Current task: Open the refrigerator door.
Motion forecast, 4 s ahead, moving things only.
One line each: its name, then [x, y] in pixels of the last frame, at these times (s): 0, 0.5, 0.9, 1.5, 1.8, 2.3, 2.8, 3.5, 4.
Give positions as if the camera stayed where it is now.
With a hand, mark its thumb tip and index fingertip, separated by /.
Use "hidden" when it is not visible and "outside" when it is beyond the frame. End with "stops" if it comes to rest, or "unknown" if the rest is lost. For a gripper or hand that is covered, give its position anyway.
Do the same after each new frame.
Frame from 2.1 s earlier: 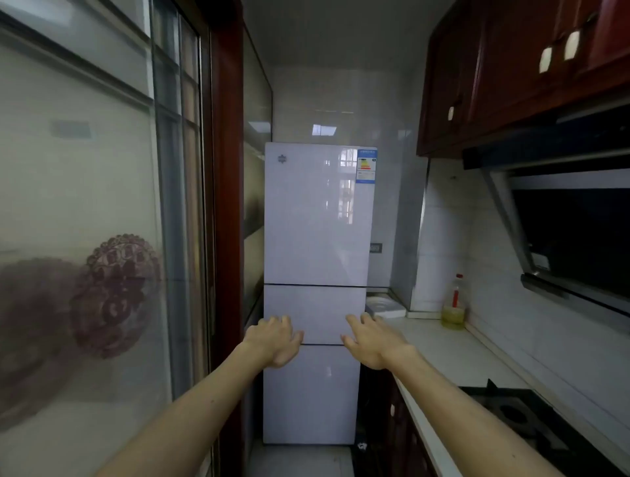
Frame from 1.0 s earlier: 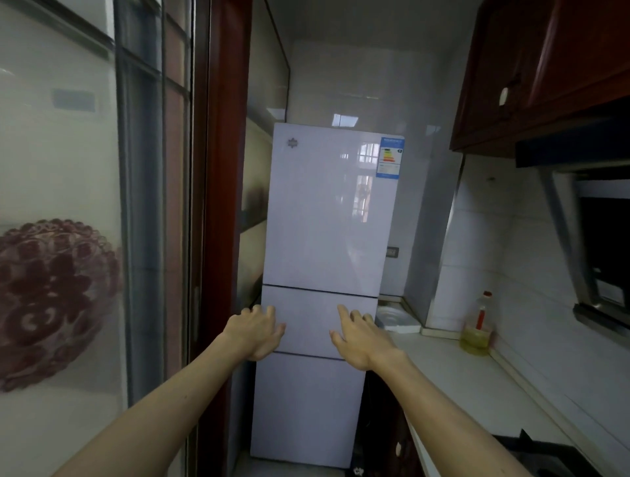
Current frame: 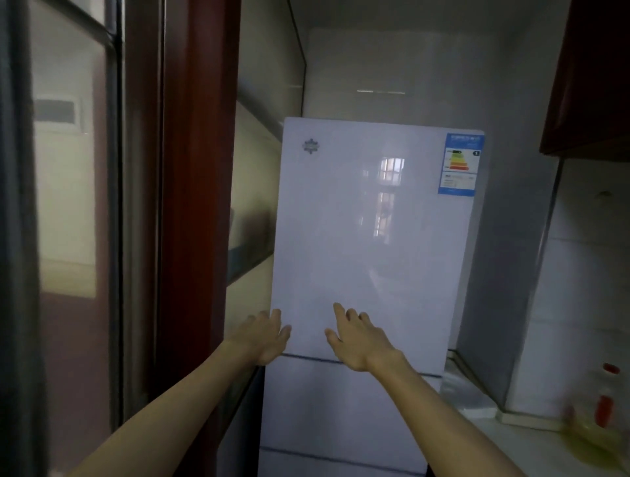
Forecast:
white upper refrigerator door: [370, 243] [370, 243] [370, 243] [370, 243] [370, 243] [363, 232] [361, 233] [370, 239] [399, 253]
left hand: [288, 323]/[276, 321] [293, 262]/[280, 257] [284, 242]/[275, 243] [278, 239]/[275, 240] [278, 240]/[276, 242] [279, 239]/[283, 243] [276, 242]/[281, 245] [277, 251]/[272, 250] [306, 274]/[297, 270]
right hand: [327, 327]/[335, 300] [314, 247]/[319, 229] [295, 212]/[299, 191] [277, 199]/[284, 176] [277, 199]/[285, 174] [278, 200]/[285, 175] [278, 200]/[283, 174] [278, 201]/[287, 167] [304, 205]/[323, 160]

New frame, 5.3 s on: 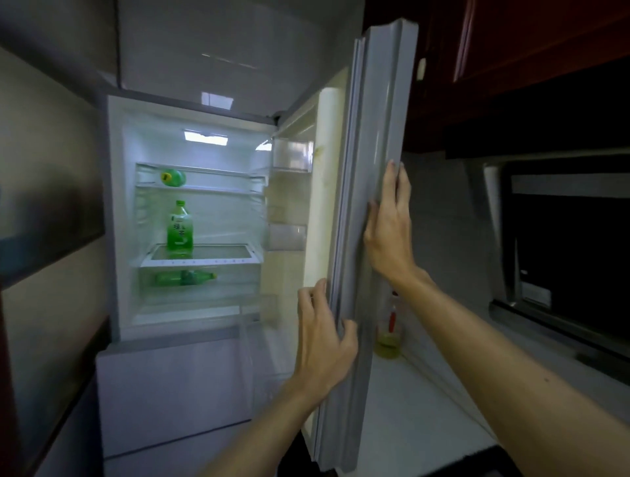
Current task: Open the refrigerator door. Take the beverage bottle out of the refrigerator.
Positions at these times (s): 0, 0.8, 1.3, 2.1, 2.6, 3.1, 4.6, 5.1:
white upper refrigerator door: [330, 241] [356, 238] [361, 239] [363, 236] stops
left hand: [346, 315]/[329, 279] [430, 312]/[403, 273] [452, 309]/[422, 271] [455, 311]/[430, 279] [334, 308]/[324, 302] [161, 317]/[149, 324] [163, 268]/[153, 268] [167, 252]/[160, 253]
right hand: [374, 199]/[396, 158] [435, 229]/[465, 174] [445, 230]/[475, 178] [452, 230]/[474, 185] [399, 273]/[403, 262] [229, 297]/[235, 290] [194, 265]/[198, 255] [188, 244]/[190, 232]

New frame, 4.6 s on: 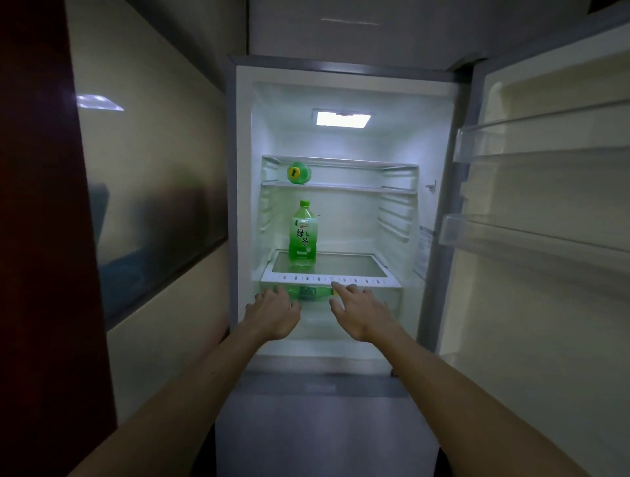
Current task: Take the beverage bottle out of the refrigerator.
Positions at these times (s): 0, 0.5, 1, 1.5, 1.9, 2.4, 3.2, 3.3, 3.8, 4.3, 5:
green tea bottle: [303, 236] [303, 236] [303, 236] [304, 235] [304, 229] [305, 231] [300, 242] [303, 244] [331, 302] [391, 434] hidden
green bottle cap: [305, 205] [305, 205] [305, 205] [305, 202] [308, 197] [308, 194] [305, 188] [307, 187] [339, 220] [414, 287] hidden
left hand: [292, 300]/[279, 295] [293, 270]/[284, 270] [297, 244]/[287, 245] [295, 240]/[301, 245] [288, 236]/[300, 240] [292, 238]/[304, 241] [283, 248]/[297, 256] [286, 251]/[300, 259] [307, 313]/[337, 330] [341, 466]/outside unknown
right hand: [331, 298]/[334, 280] [318, 261]/[320, 244] [313, 232]/[323, 213] [299, 220]/[310, 206] [300, 213]/[309, 202] [299, 213]/[309, 202] [293, 216]/[310, 199] [295, 217]/[312, 199] [318, 263]/[337, 232] [366, 376]/[392, 292] unknown

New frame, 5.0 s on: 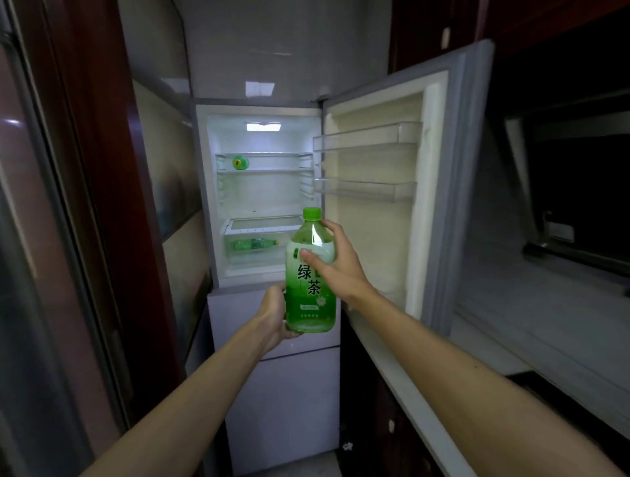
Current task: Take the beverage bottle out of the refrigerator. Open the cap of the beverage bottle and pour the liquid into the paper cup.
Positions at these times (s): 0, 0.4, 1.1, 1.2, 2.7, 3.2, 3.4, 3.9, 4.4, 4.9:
green tea bottle: [311, 276] [416, 295] outside outside hidden hidden hidden hidden hidden hidden
green bottle cap: [312, 213] [428, 224] outside outside hidden hidden hidden hidden hidden hidden
left hand: [289, 289]/[308, 294] [388, 305]/[414, 316] outside outside unknown
right hand: [298, 250]/[314, 223] [407, 266]/[429, 233] outside outside unknown

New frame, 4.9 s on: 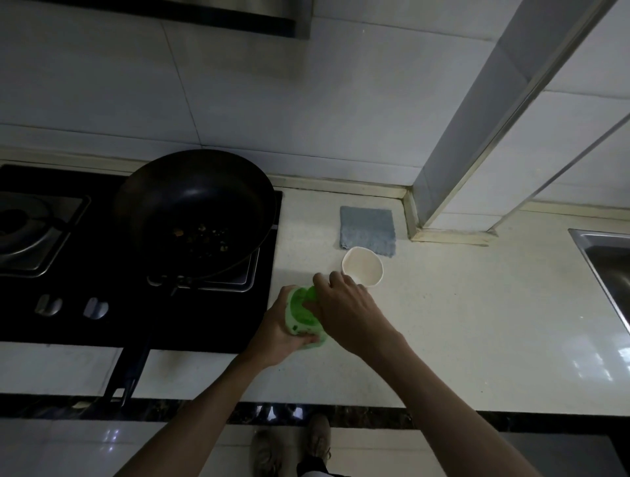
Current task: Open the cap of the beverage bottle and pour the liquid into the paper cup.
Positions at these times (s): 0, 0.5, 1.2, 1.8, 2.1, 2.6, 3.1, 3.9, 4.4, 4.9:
green tea bottle: [305, 316] [305, 316] [305, 317] [304, 318] [304, 318] [304, 317] [313, 317] [312, 318] [309, 320] [303, 302]
green bottle cap: [312, 294] [313, 294] [313, 295] [314, 295] [313, 297] [315, 291] [376, 350] [377, 350] [383, 351] [383, 351]
left hand: [320, 342]/[305, 292] [323, 340]/[307, 289] [321, 341]/[306, 290] [322, 340]/[308, 292] [324, 339]/[306, 291] [323, 337]/[307, 291] [325, 342]/[309, 294] [323, 343]/[306, 294] [320, 355]/[302, 307] [306, 339]/[286, 288]
right hand: [303, 297]/[314, 284] [298, 287]/[311, 278] [302, 289]/[317, 287] [300, 289]/[315, 276] [288, 302]/[312, 257] [318, 320]/[303, 289] [366, 360]/[371, 350] [358, 363]/[370, 335] [307, 333]/[325, 284] [316, 306]/[328, 266]

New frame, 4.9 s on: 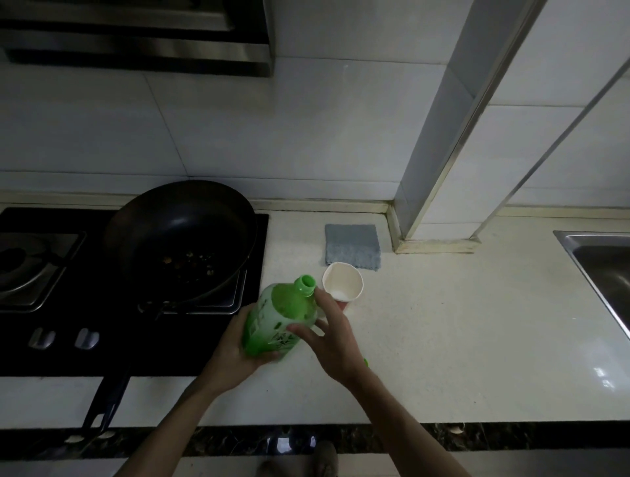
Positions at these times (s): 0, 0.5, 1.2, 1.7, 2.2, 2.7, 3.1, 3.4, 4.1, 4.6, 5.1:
green tea bottle: [279, 319] [282, 297] [285, 295] [284, 294] [287, 290] [283, 292] [276, 295] [275, 293] [267, 314] [285, 326] [290, 329]
left hand: [285, 355]/[266, 306] [280, 336]/[260, 292] [273, 328]/[253, 276] [271, 325]/[256, 277] [269, 318]/[259, 268] [265, 320]/[255, 267] [257, 323]/[247, 269] [256, 323]/[245, 269] [284, 332]/[270, 311] [293, 355]/[278, 314] [288, 361]/[281, 320]
right hand: [287, 321]/[299, 282] [305, 302]/[314, 273] [294, 301]/[307, 281] [293, 296]/[304, 280] [295, 294]/[305, 279] [291, 297]/[298, 282] [285, 301]/[292, 285] [283, 297]/[295, 280] [252, 335]/[278, 282] [274, 343]/[301, 298] [280, 347]/[304, 306]

